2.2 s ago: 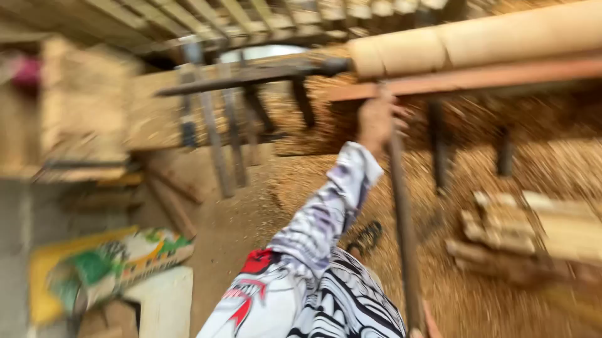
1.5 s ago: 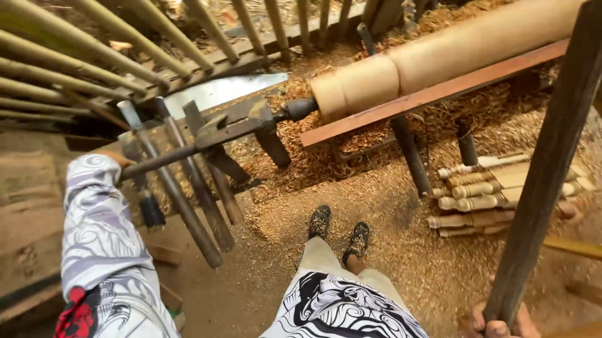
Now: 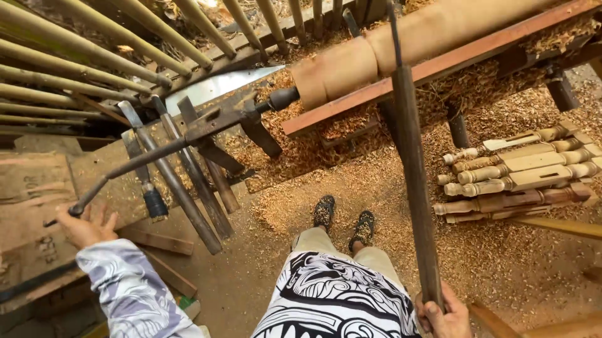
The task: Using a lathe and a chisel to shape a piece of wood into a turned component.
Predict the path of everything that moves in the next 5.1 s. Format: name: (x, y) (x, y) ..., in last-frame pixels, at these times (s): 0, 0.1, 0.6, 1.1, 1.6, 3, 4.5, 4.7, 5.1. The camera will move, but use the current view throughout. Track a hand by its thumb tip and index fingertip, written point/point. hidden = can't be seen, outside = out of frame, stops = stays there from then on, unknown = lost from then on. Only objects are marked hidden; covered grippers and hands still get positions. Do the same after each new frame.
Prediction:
long-handled narrow chisel: (417, 183) (402, 186) (378, 214) (372, 207) (371, 206) (372, 205) (370, 207) (372, 206) (374, 205)
metal tailstock crank handle: (75, 210) (77, 196) stops
left hand: (61, 210)/(76, 203) (88, 212)/(109, 205) (329, 115)/(344, 116) (323, 104)/(335, 101) (325, 102)/(337, 101) (322, 99)/(339, 103) (333, 96)/(342, 105) (329, 98)/(340, 100) (323, 100)/(337, 100)
right hand: (428, 300)/(424, 274) (431, 309)/(428, 283) (423, 319)/(423, 297) (418, 321)/(420, 292) (416, 323)/(418, 294) (414, 317)/(415, 289) (416, 327)/(414, 303) (417, 317)/(415, 289) (421, 319)/(423, 289)

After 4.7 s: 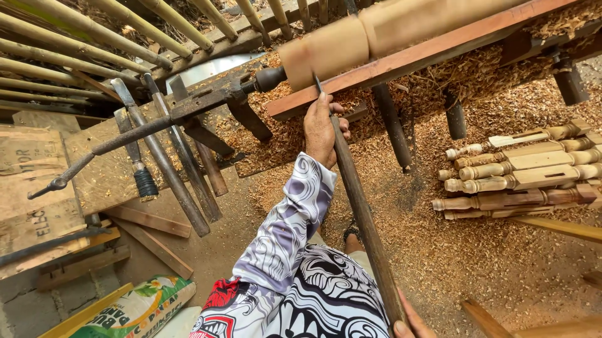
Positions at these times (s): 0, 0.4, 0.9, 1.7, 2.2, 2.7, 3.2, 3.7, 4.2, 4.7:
right hand: (397, 320)/(399, 291) (401, 322)/(407, 292) (397, 320)/(402, 290) (399, 326)/(393, 307) (394, 329)/(392, 306) (396, 325)/(395, 304) (395, 323)/(393, 301) stops

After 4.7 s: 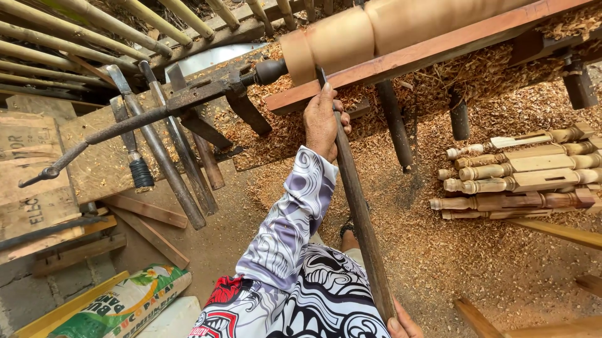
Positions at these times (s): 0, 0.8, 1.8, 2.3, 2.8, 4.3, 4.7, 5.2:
left hand: (327, 85)/(338, 95) (313, 98)/(328, 94) (310, 93)/(327, 94) (309, 92)/(327, 95) (309, 92)/(328, 96) (310, 90)/(327, 100) (309, 88)/(327, 98) (320, 100)/(336, 101)
right hand: (391, 318)/(390, 295) (391, 323)/(396, 292) (397, 325)/(402, 295) (397, 327)/(402, 296) (396, 325)/(401, 295) (394, 325)/(398, 295) (393, 320)/(401, 292) (407, 325)/(410, 295)

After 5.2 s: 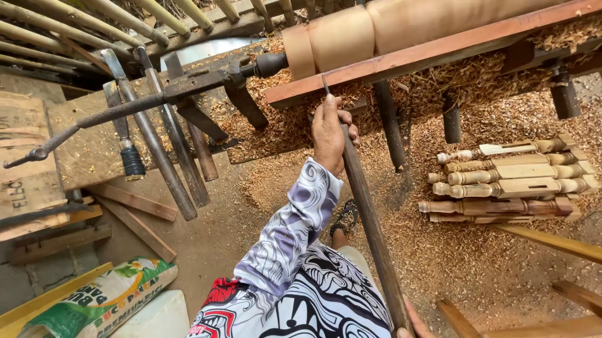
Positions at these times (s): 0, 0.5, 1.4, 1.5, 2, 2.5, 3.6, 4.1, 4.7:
left hand: (327, 99)/(342, 101) (318, 93)/(332, 91) (320, 91)/(334, 92) (320, 91)/(334, 93) (318, 90)/(335, 95) (317, 88)/(334, 94) (318, 87)/(334, 96) (319, 87)/(334, 97) (317, 109)/(336, 118)
right hand: (400, 327)/(403, 297) (389, 325)/(395, 295) (388, 326)/(394, 295) (388, 325)/(394, 295) (388, 326)/(394, 297) (388, 325)/(394, 295) (385, 322)/(393, 296) (385, 322)/(392, 296) (384, 310)/(400, 283)

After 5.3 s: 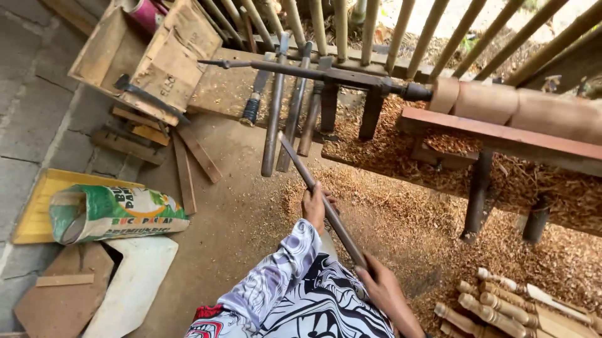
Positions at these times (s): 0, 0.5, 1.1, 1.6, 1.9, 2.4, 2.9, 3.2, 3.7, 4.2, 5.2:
long-handled narrow chisel: (325, 204) (240, 128) (251, 106) (255, 129) stops
dark wooden-handled gouge: (294, 113) (294, 113) (294, 113) (315, 137) (345, 162) (414, 279) (494, 297) stops
left hand: (317, 183)/(321, 189) (248, 113)/(238, 114) (254, 120)/(242, 113) (325, 142)/(315, 117) (341, 144)/(331, 125) (393, 205)/(411, 213) (567, 216)/(565, 227) (570, 213)/(563, 223) (566, 209)/(558, 223) (564, 208)/(560, 227) (558, 207)/(555, 227)
right hand: (357, 271)/(364, 254) (362, 250)/(366, 243) (349, 233)/(359, 229) (338, 217)/(344, 209) (359, 232)/(370, 219) outside outside outside outside outside outside

